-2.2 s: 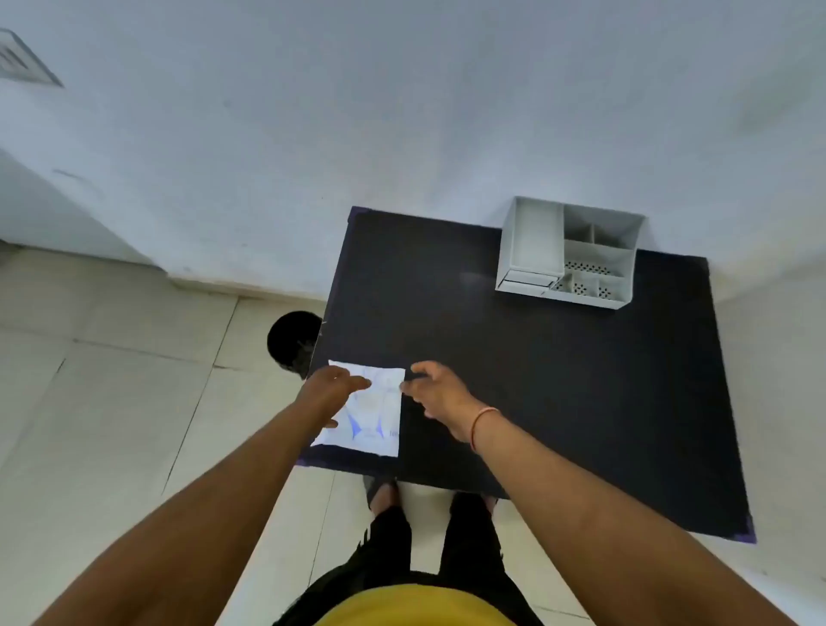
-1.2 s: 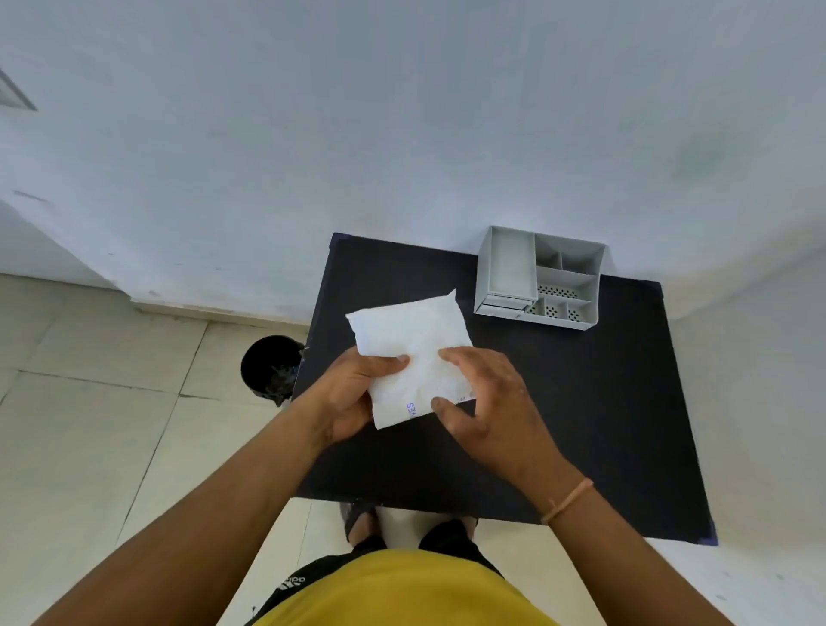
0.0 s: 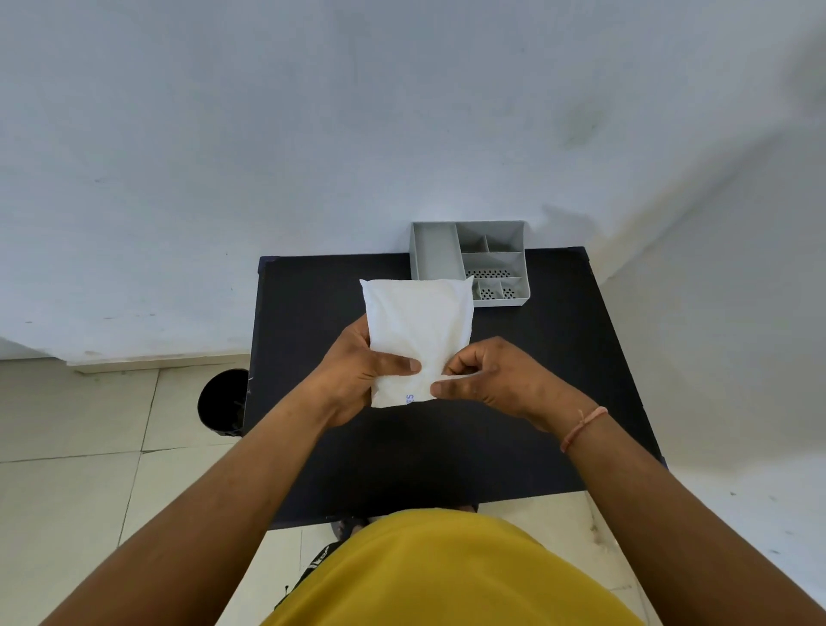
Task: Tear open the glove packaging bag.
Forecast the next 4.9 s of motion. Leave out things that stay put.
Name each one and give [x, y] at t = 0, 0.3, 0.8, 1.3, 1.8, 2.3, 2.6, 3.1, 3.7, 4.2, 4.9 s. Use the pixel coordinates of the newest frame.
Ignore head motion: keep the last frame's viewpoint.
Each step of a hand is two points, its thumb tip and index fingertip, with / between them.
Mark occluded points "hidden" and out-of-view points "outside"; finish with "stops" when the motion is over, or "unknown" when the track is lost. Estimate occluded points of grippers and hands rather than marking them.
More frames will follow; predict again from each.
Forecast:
white paper glove packaging bag: [416, 337] [434, 342] [443, 339] [445, 350] [447, 372] [439, 398] [421, 413] [406, 416] [402, 414] [373, 453] [373, 408]
left hand: [418, 371]/[410, 318] [428, 377]/[428, 326] [446, 366]/[432, 323] [441, 367]/[432, 336] [386, 345]/[411, 385] [447, 369]/[455, 382] [401, 390]/[416, 388] [376, 392]/[393, 390] [378, 396]/[392, 404] [374, 415]/[376, 431] [344, 387]/[355, 371]
right hand: [435, 388]/[442, 386] [450, 396]/[451, 395] [458, 379]/[459, 381] [463, 399]/[464, 394] [459, 354]/[458, 354] [443, 378]/[446, 375] [427, 394]/[429, 366] [417, 397]/[426, 361] [441, 392]/[428, 390] [377, 436]/[370, 410] [432, 384]/[412, 380]

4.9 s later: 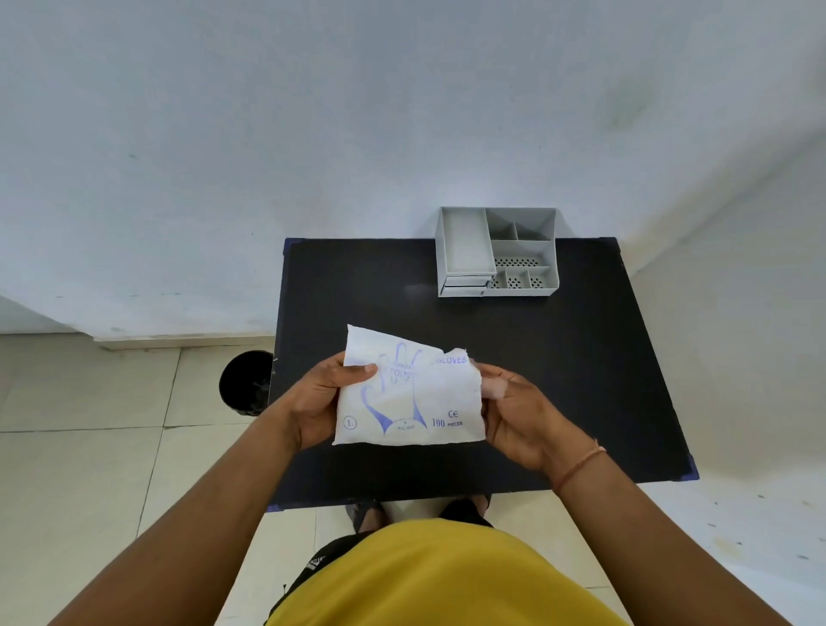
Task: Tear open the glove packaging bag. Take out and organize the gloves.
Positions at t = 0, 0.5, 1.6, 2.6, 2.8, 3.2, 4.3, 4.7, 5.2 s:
white paper glove packaging bag: [408, 392] [414, 377] [462, 400] [358, 389] stops
bundle of translucent white gloves: hidden hidden hidden [480, 346] [465, 355] [476, 394] [481, 343] [474, 353] [475, 359]
left hand: [375, 371]/[384, 356] [387, 346]/[398, 343] [429, 364]/[438, 377] [460, 330]/[479, 337] [460, 336]/[467, 339] [490, 368]/[491, 370] [480, 335]/[479, 340] [454, 322]/[466, 340] [458, 317]/[470, 340]
right hand: [465, 371]/[444, 367] [459, 377]/[457, 353] [509, 384]/[491, 374] [485, 368]/[472, 354] [491, 369]/[480, 361] [501, 348]/[489, 350] [501, 349]/[496, 336] [498, 358]/[495, 325] [495, 364]/[480, 353]

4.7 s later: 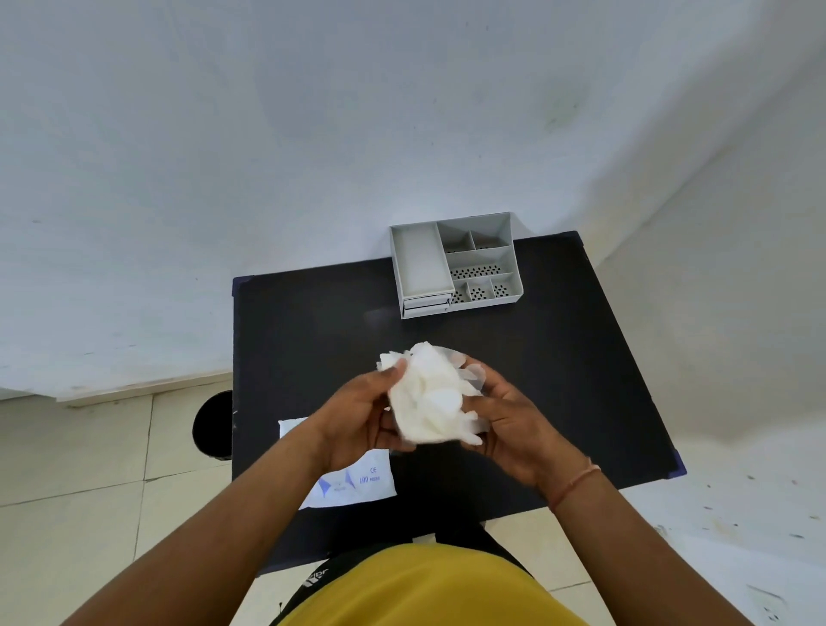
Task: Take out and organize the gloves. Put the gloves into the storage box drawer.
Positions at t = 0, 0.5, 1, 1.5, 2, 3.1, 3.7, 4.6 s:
bundle of translucent white gloves: [431, 395] [434, 399] [414, 417] [445, 402] [489, 389] [481, 358] [494, 326] [480, 329]
left hand: [404, 365]/[423, 379] [409, 358]/[426, 379] [431, 428]/[422, 405] [449, 417]/[450, 384] [487, 348]/[487, 338] [472, 330]/[465, 340] [425, 308]/[424, 304] [417, 347]/[417, 344]
right hand: [456, 398]/[450, 360] [456, 400]/[440, 389] [432, 418]/[423, 401] [471, 367]/[472, 349] [493, 364]/[483, 366] [492, 357]/[482, 354] [508, 340]/[497, 329] [495, 332]/[483, 335]

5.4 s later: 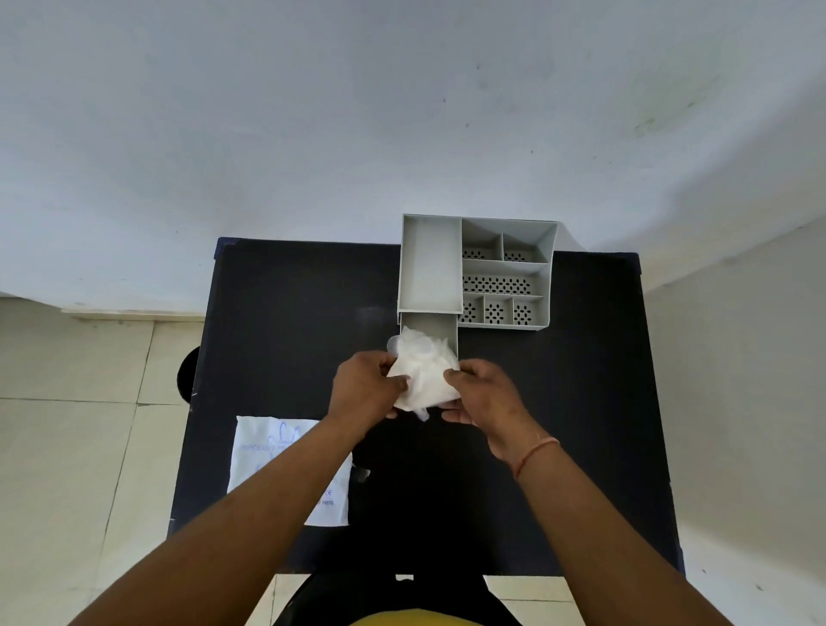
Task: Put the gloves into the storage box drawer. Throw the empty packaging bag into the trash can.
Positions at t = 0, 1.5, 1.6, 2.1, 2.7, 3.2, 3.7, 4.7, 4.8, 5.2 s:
white paper glove packaging bag: [274, 450] [274, 450] [274, 450] [274, 450] [274, 450] [274, 450] [274, 450] [274, 450] [292, 473] [285, 495]
bundle of translucent white gloves: [423, 370] [416, 347] [416, 346] [416, 339] [427, 347] [427, 347] [431, 322] hidden hidden hidden
small grey storage box drawer: [430, 330] [430, 330] [430, 330] [430, 330] [430, 330] [431, 350] [433, 325] [428, 318] stops
left hand: [402, 380]/[404, 375] [425, 385]/[408, 345] [429, 398]/[411, 347] [407, 393]/[406, 355] [408, 386]/[409, 369] [404, 388]/[409, 354] [410, 336]/[415, 319] [293, 422]/[279, 413] [274, 442]/[255, 434] [278, 488]/[256, 453]
right hand: [446, 372]/[444, 370] [429, 361]/[427, 324] [433, 348]/[430, 317] [433, 376]/[420, 347] [450, 385]/[447, 346] [459, 395]/[451, 359] [453, 344]/[445, 328] [335, 420]/[345, 394] [312, 439]/[325, 400] [275, 477]/[278, 481]

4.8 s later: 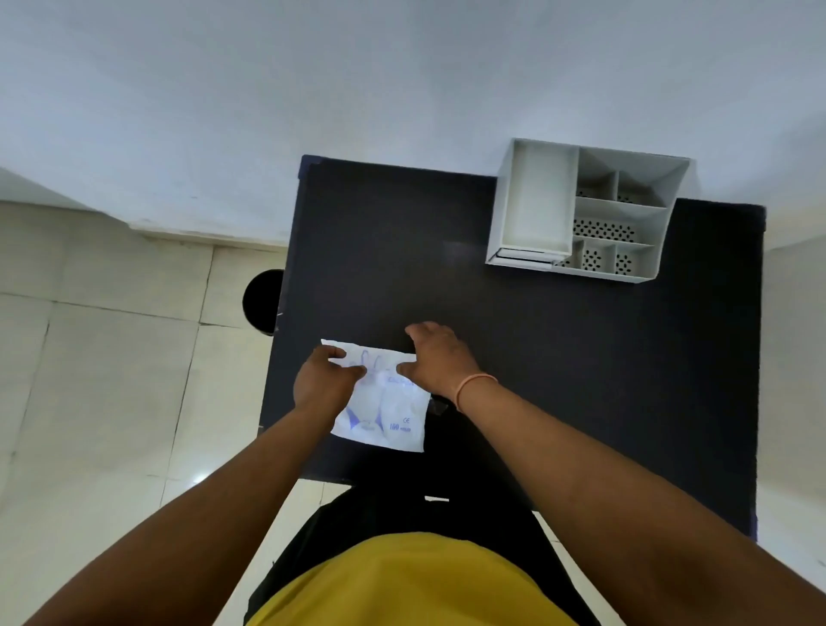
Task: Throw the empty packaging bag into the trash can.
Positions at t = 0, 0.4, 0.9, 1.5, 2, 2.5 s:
white paper glove packaging bag: [377, 398] [370, 427] [293, 499] outside [21, 309] [195, 271]
left hand: [363, 366]/[343, 357] [372, 409]/[347, 374] [306, 436]/[292, 417] outside [32, 336]/[55, 336] [188, 278]/[196, 282]
right hand: [402, 367]/[412, 332] [372, 398]/[376, 402] [345, 380]/[335, 386] outside [115, 330]/[141, 308] [234, 299]/[236, 287]

